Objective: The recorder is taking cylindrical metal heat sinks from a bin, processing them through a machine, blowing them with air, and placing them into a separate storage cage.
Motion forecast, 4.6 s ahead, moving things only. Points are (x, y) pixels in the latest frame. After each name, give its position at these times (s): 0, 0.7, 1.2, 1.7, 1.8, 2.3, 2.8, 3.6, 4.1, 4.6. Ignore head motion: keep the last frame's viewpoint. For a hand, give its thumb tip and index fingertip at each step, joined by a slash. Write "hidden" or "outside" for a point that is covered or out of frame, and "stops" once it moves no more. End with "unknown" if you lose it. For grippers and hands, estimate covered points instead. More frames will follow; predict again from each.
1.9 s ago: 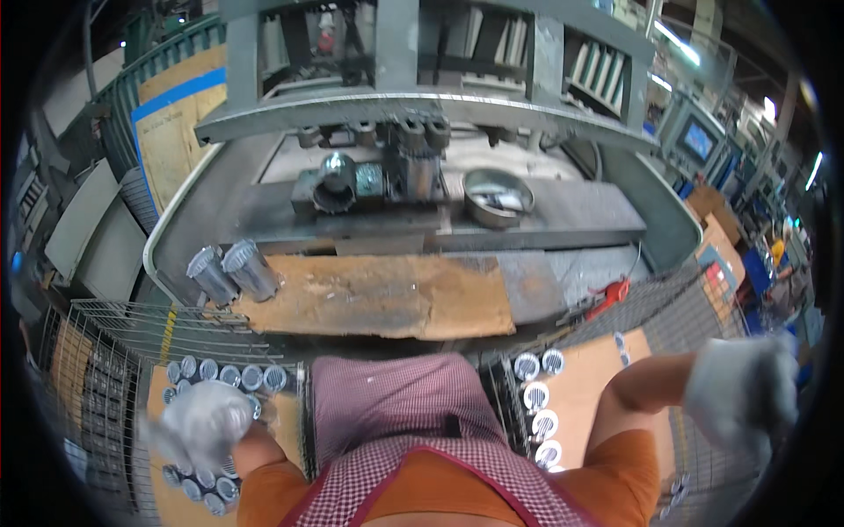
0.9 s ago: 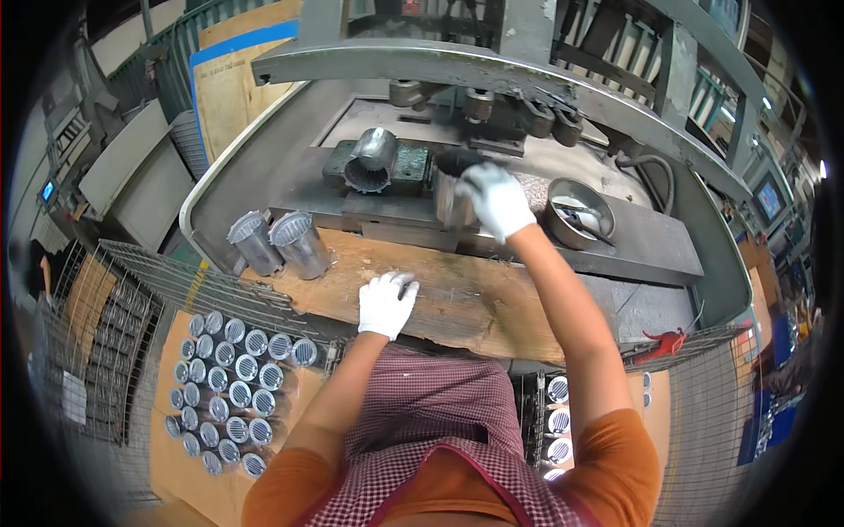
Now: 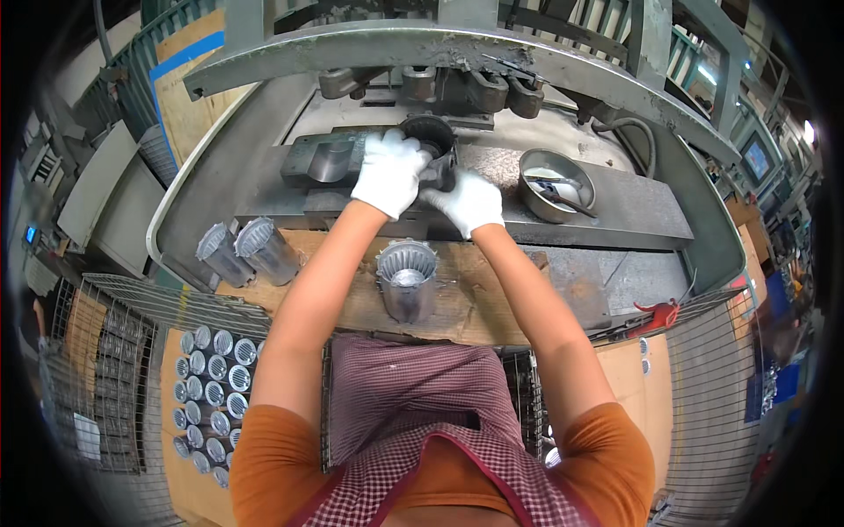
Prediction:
finned metal cylinder heat sink: (407, 279) (407, 279) (407, 279) (407, 279) (407, 279) (411, 267) (458, 277) (443, 288) (422, 315) (446, 312)
finned metal cylinder heat sink: (268, 250) (272, 255) (306, 178) (328, 151) (325, 151) (326, 162) stops
red air blow gun: (658, 316) (658, 316) (658, 316) (658, 316) (658, 316) (666, 313) (511, 326) (488, 334) (664, 304) (671, 311)
left hand: (431, 173)/(421, 162) (287, 213)/(261, 239) (277, 171)/(291, 165) (356, 171)/(337, 165) (351, 171)/(330, 163) (432, 287)/(392, 239) (465, 300)/(463, 255) (448, 309)/(441, 274) (455, 337)/(406, 297) (480, 333)/(435, 301)
right hand: (426, 194)/(450, 183) (432, 174)/(452, 176) (611, 253)/(620, 244) (632, 285)/(628, 295) (633, 282)/(630, 294) (655, 304)/(668, 301) (496, 331)/(505, 319) (470, 351)/(489, 336) (649, 295)/(658, 277) (661, 301)/(680, 301)

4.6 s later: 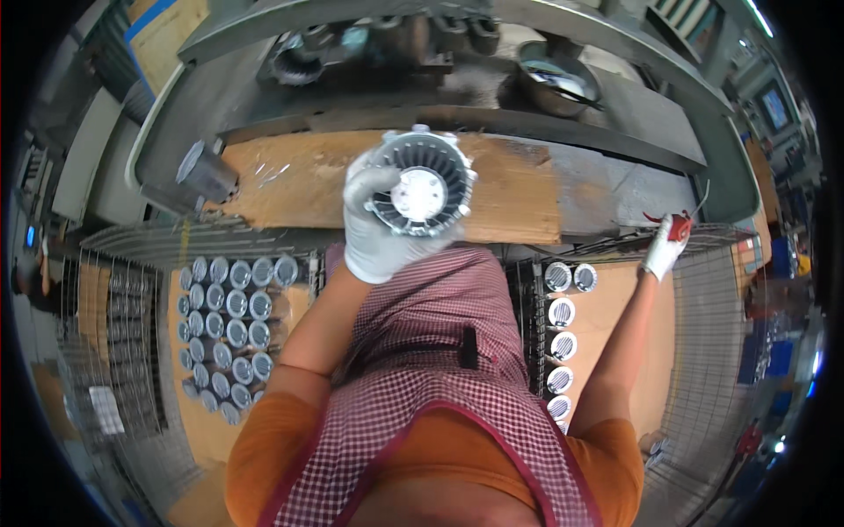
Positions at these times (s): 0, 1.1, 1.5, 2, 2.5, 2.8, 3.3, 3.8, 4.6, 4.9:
finned metal cylinder heat sink: (419, 186) (418, 155) (418, 155) (418, 155) (418, 155) (418, 155) (418, 155) (442, 189) (582, 303) (599, 315)
dark-handled brush: (567, 92) (564, 93) (560, 94) (549, 89) (361, 4) outside (559, 51) (557, 93) stops
left hand: (465, 217)/(406, 174) (349, 151)/(337, 142) (328, 151)/(321, 146) (339, 155)/(334, 152) (355, 157)/(352, 153) (358, 156)/(355, 152) (348, 152)/(342, 140) (440, 237)/(416, 209) (429, 190)/(416, 165) (419, 191)/(410, 172)
right hand: (667, 216)/(686, 221) (571, 112)/(577, 107) (550, 126)/(561, 113) (550, 116)/(557, 107) (369, 22)/(375, 9) (399, 3)/outside (571, 68)/(573, 65) (578, 158)/(608, 135) (594, 314)/(583, 307) (591, 311)/(614, 315)

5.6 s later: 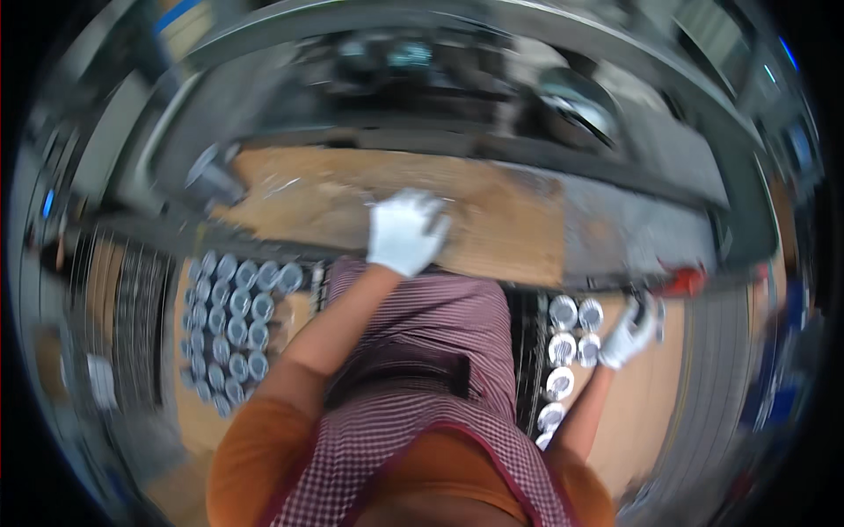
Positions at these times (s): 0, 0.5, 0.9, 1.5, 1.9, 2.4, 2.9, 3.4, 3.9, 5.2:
finned metal cylinder heat sink: (216, 177) (237, 161) (294, 159) (331, 169) stops
finned metal cylinder heat sink: (290, 278) (290, 278) (294, 278) (299, 278) (299, 281) (192, 268) (256, 183) (282, 152) (245, 163) (237, 168)
left hand: (444, 219)/(438, 207) (240, 140)/(224, 135) (298, 153)/(292, 147) (301, 276)/(288, 286) (306, 283)/(295, 296) (191, 278)/(174, 299) (272, 191)/(260, 182) (269, 152)/(263, 146) (234, 135)/(232, 142) (201, 148)/(202, 149)
right hand: (633, 301)/(645, 294) (650, 226)/(655, 231) (656, 221)/(662, 224) (666, 226)/(674, 231) (663, 226)/(670, 230) (653, 221)/(657, 228) (648, 225)/(650, 239) (652, 229)/(652, 239) (650, 232)/(650, 244) (638, 229)/(637, 244)

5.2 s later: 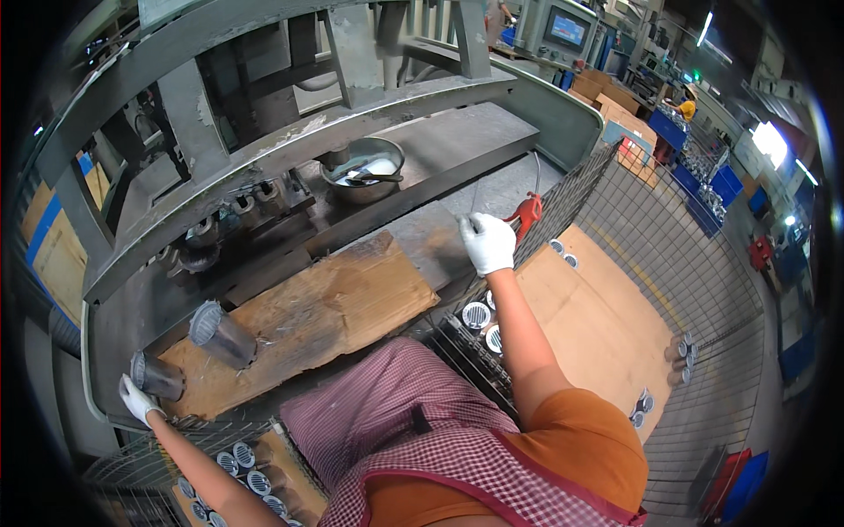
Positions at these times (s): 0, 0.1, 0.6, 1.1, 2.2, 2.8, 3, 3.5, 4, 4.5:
right hand: (461, 217)/(471, 227) (461, 218)/(469, 225) (462, 217)/(472, 227) (462, 218)/(471, 225) (469, 213)/(480, 221) (469, 213)/(479, 222) (469, 213)/(480, 222) (470, 212)/(482, 224) (469, 213)/(480, 223) (298, 187)/(299, 174)

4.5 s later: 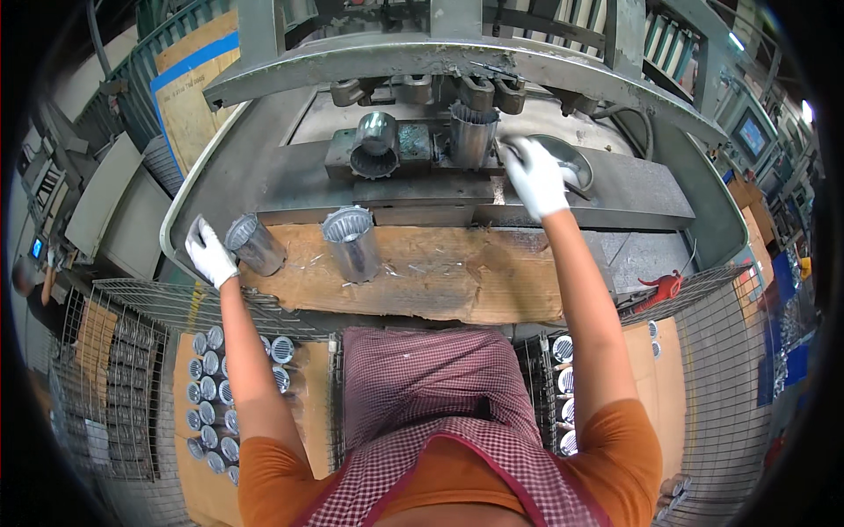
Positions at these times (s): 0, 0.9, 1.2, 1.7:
finned metal cylinder heat sink: (472, 134) (439, 255) (447, 258) (447, 258)
finned metal cylinder heat sink: (374, 145) (327, 145) (405, 142) (424, 130)
left hand: (203, 222)/(200, 220) (360, 149)/(348, 156) (408, 157)/(395, 151) (385, 144)/(375, 138)
right hand: (505, 154)/(508, 142) (436, 264)/(446, 247) (444, 191)/(456, 186) (424, 169)/(446, 167)

